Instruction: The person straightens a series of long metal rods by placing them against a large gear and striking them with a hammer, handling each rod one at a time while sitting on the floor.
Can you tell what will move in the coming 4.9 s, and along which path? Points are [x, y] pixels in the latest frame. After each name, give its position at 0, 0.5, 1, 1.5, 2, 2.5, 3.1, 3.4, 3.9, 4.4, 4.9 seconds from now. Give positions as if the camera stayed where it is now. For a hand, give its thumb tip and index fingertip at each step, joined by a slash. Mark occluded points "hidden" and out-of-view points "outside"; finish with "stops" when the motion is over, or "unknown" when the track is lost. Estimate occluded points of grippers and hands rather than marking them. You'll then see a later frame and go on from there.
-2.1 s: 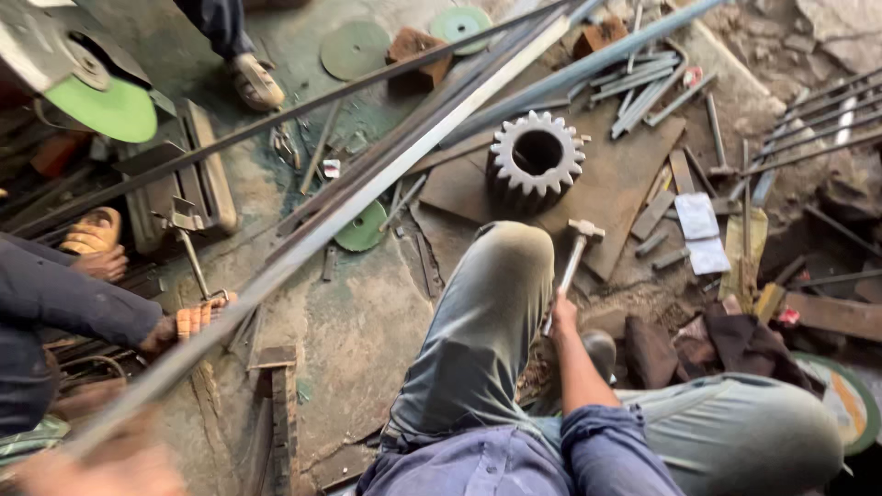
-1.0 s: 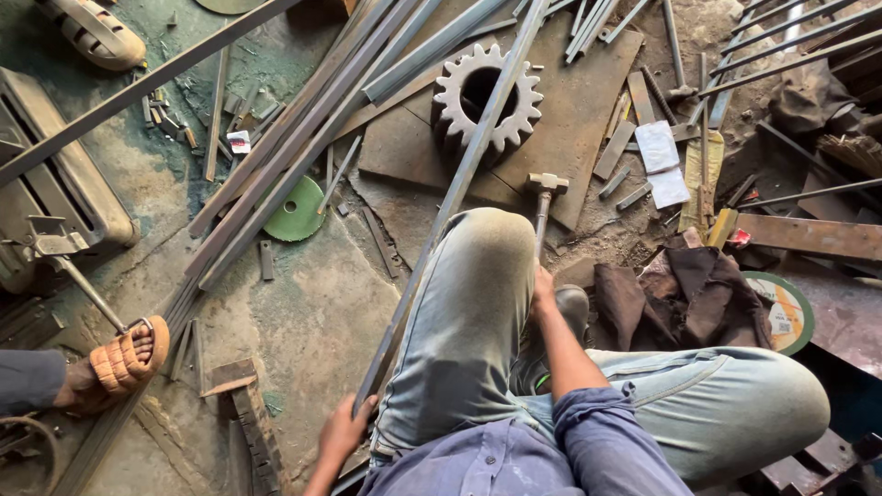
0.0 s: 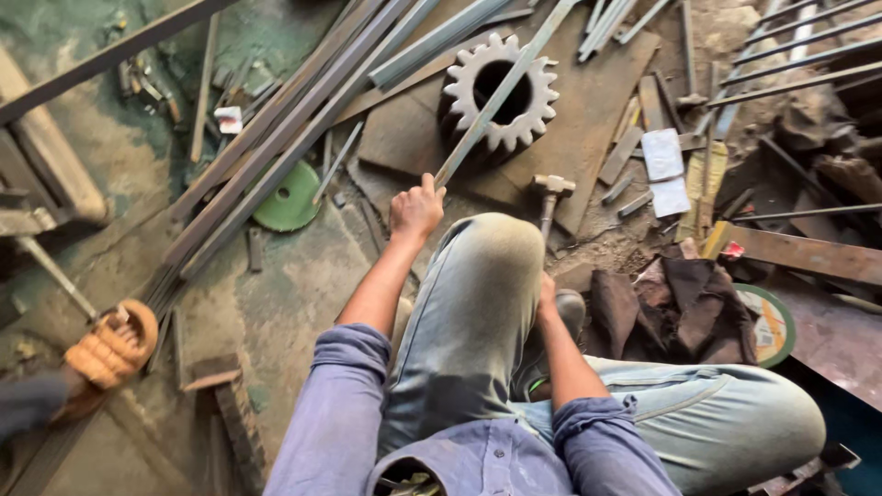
long grey angle-iron rod: [482, 121] [498, 95] [494, 94] [474, 105] [475, 98] [455, 102] [467, 98] [451, 119] [453, 150] [405, 223] [385, 231]
metal hammer: [549, 214] [540, 223] [540, 220] [538, 208] [540, 190] [527, 179] [540, 174] [526, 198] [542, 203] [534, 199] [627, 126]
left hand: [444, 189]/[427, 186] [450, 175]/[433, 175] [448, 173]/[431, 173] [445, 168]/[433, 167] [441, 162]/[435, 145] [434, 155]/[428, 136] [448, 152]/[442, 138] [437, 164]/[422, 152] [428, 202]/[416, 191] [356, 303]/[334, 286] [454, 170]/[431, 173]
right hand: [531, 261]/[523, 259] [532, 262]/[515, 270] [533, 259]/[516, 267] [528, 263]/[518, 264] [534, 257]/[524, 260] [528, 255]/[519, 260] [524, 261]/[515, 267] [545, 258]/[534, 262] [532, 252]/[522, 256] [522, 256]/[512, 262] [583, 216]/[568, 215]

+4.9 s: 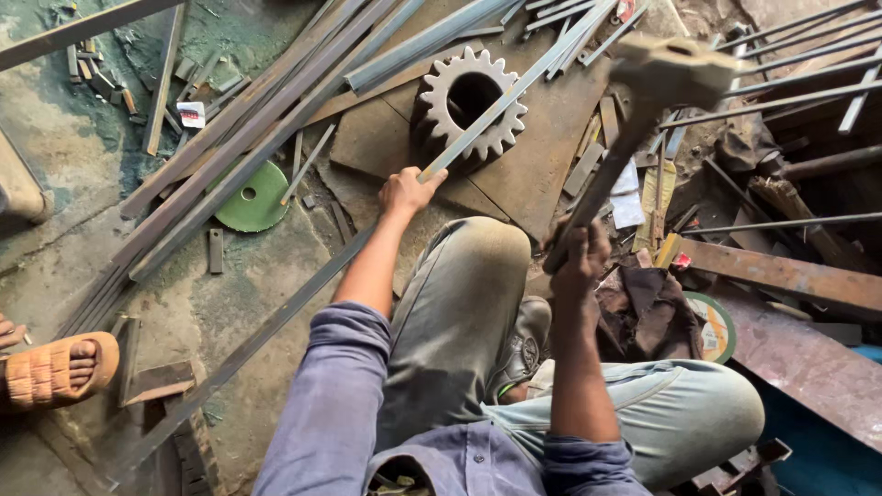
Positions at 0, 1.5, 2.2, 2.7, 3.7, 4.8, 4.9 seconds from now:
long grey angle-iron rod: [369, 231] [406, 193] [334, 241] [309, 282] [334, 274] [309, 317] [307, 326]
metal hammer: [627, 145] [494, 158] [573, 105] [557, 103] [506, 146] [553, 92] [510, 127]
left hand: [445, 174]/[420, 176] [416, 198]/[389, 202] [414, 178]/[387, 180] [391, 210]/[366, 216] [318, 301]/[297, 314] [240, 426]/[227, 430] [239, 435]/[225, 437]
right hand: [580, 229]/[563, 227] [504, 210]/[507, 210] [563, 189]/[546, 198] [547, 175]/[534, 190] [523, 186]/[520, 201] [553, 161]/[536, 167] [532, 171]/[526, 189]

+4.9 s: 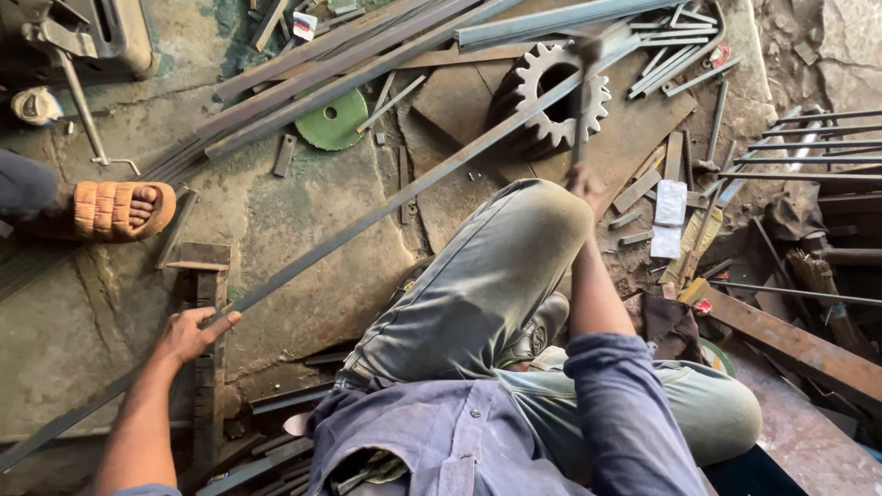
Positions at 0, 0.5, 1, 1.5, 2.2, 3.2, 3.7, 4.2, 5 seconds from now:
long grey angle-iron rod: [328, 245] [311, 264] [303, 289] [307, 262] [434, 161] [483, 142] [498, 143] [728, 165] outside
metal hammer: [583, 110] [700, 73] [713, 119] [580, 119] [557, 166] [570, 167] [572, 170] [583, 152] [573, 168]
left hand: [236, 318]/[221, 319] [187, 362]/[166, 367] [165, 386]/[141, 396] [151, 388]/[128, 389] [419, 188]/[415, 149] [417, 185]/[411, 153] [436, 184]/[420, 168] [703, 189]/[708, 211] outside
right hand: [591, 158]/[578, 176] [654, 139]/[622, 146] [650, 173]/[617, 184] [582, 167]/[572, 174] [542, 226]/[538, 231] [558, 214]/[539, 232] [559, 215]/[540, 230] [554, 220]/[545, 225] [562, 213]/[545, 234]

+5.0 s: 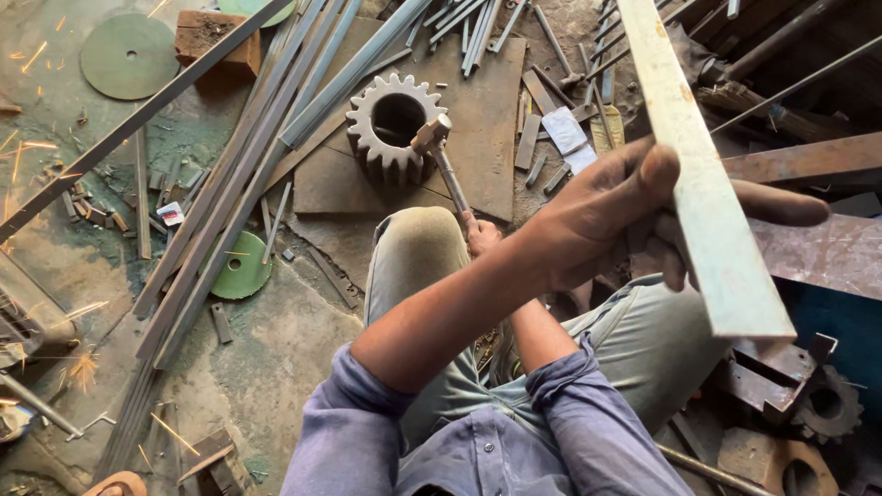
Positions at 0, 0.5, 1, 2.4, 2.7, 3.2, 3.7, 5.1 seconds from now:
long grey angle-iron rod: [682, 138] [637, 140] [424, 156] [352, 246] [349, 252] [362, 222] [351, 258] [399, 165]
metal hammer: [448, 172] [450, 173] [457, 169] [474, 135] [623, 77] [537, 57] [445, 144] [457, 177]
left hand: [657, 160]/[711, 169] [610, 159]/[696, 194] [402, 255]/[404, 260] [388, 179]/[374, 190] [385, 185]/[372, 198] [376, 202]/[366, 217] [350, 265]/[340, 281] [373, 243]/[377, 257]
right hand: [468, 213]/[472, 237] [474, 219]/[476, 234] [477, 226]/[477, 230] [495, 202]/[487, 224] [536, 154]/[515, 147] [526, 131]/[509, 142] [471, 168]/[480, 172] [474, 219]/[481, 226]

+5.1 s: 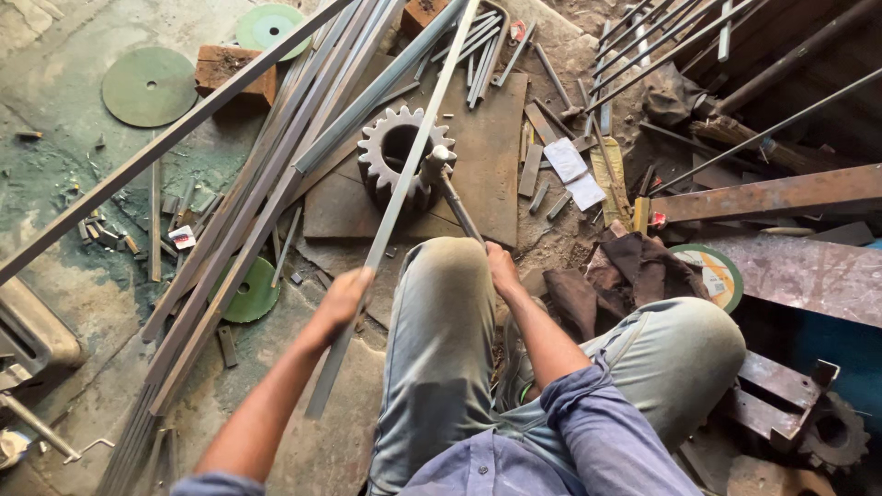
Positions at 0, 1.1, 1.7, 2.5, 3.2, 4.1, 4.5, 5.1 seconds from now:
long grey angle-iron rod: [400, 193] [656, 175] [632, 171] [394, 218] [391, 257] [519, 176] [664, 155] [666, 138]
metal hammer: [456, 204] [452, 195] [450, 199] [508, 129] [468, 137] [474, 223] stops
left hand: [372, 269]/[376, 282] [634, 223]/[685, 248] [613, 224]/[666, 216] [376, 317]/[355, 294] [377, 313]/[370, 286] [489, 275]/[536, 217] [640, 213]/[700, 172] [652, 179]/[682, 183]
right hand: [472, 245]/[479, 253] [475, 245]/[483, 255] [476, 240]/[484, 256] [516, 201]/[502, 218] [491, 187]/[494, 188] [489, 271]/[494, 275] stops

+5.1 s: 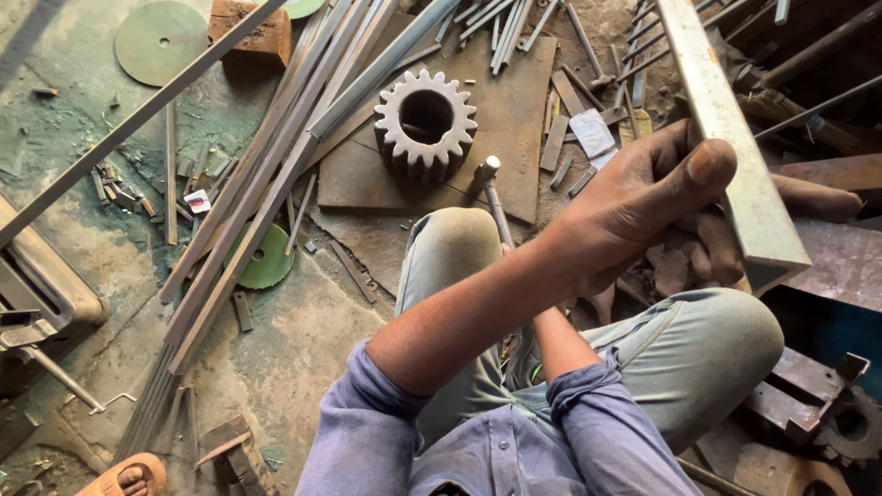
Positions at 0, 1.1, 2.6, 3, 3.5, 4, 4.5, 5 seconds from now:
long grey angle-iron rod: [717, 117] [420, 163] [399, 206] [432, 157] [665, 129] [698, 133] [531, 145] [385, 221]
left hand: [700, 164]/[728, 167] [401, 259]/[395, 267] [351, 397]/[339, 388] [405, 236]/[430, 238] [638, 204]/[704, 129] [671, 167]/[709, 164] [515, 159]/[567, 193] [326, 442]/[306, 422]
right hand: [506, 256]/[509, 263] [504, 238]/[499, 251] [507, 230]/[515, 245] [518, 241]/[526, 241] unknown

